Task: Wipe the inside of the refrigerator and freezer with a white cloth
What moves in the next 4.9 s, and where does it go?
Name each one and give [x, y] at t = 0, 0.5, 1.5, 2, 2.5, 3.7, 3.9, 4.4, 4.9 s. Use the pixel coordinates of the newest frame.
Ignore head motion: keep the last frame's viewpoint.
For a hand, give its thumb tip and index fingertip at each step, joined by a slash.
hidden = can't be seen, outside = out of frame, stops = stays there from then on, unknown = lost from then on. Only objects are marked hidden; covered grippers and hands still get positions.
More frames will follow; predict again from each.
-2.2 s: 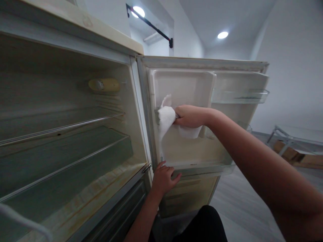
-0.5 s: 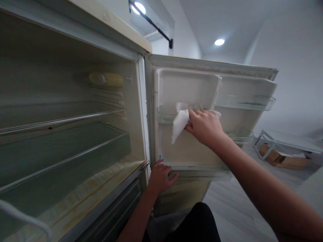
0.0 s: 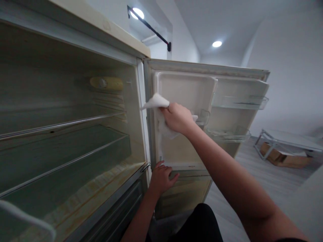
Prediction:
white cloth: [173, 108] [164, 93] [166, 102] [169, 108] [175, 111] [163, 119] [164, 116] [163, 117] [157, 111]

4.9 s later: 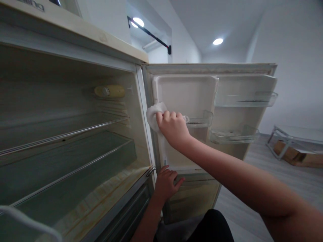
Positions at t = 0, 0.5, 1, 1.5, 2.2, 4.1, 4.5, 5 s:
white cloth: [158, 115] [174, 123] [176, 123] [160, 118] [180, 121] [196, 193] [197, 190] [206, 193]
left hand: [183, 178]/[176, 181] [182, 179]/[174, 182] [184, 177]/[176, 181] [183, 178]/[174, 182] [186, 174]/[179, 177] [209, 228]/[209, 204] [198, 198]/[198, 199] [216, 221]/[209, 211]
right hand: [164, 119]/[161, 118] [187, 120]/[185, 120] [187, 120]/[186, 120] [164, 121]/[164, 121] [192, 118]/[190, 118] [193, 203]/[191, 196] [202, 193]/[192, 182] [215, 191]/[201, 198]

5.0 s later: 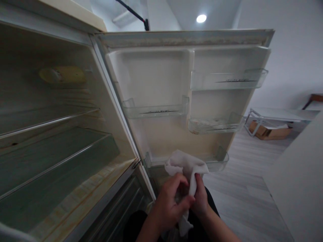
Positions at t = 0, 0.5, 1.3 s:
left hand: [195, 198]/[189, 190] [190, 197]/[181, 202] [202, 217]/[195, 208]
right hand: [195, 172]/[183, 180] [188, 183]/[181, 191] unknown

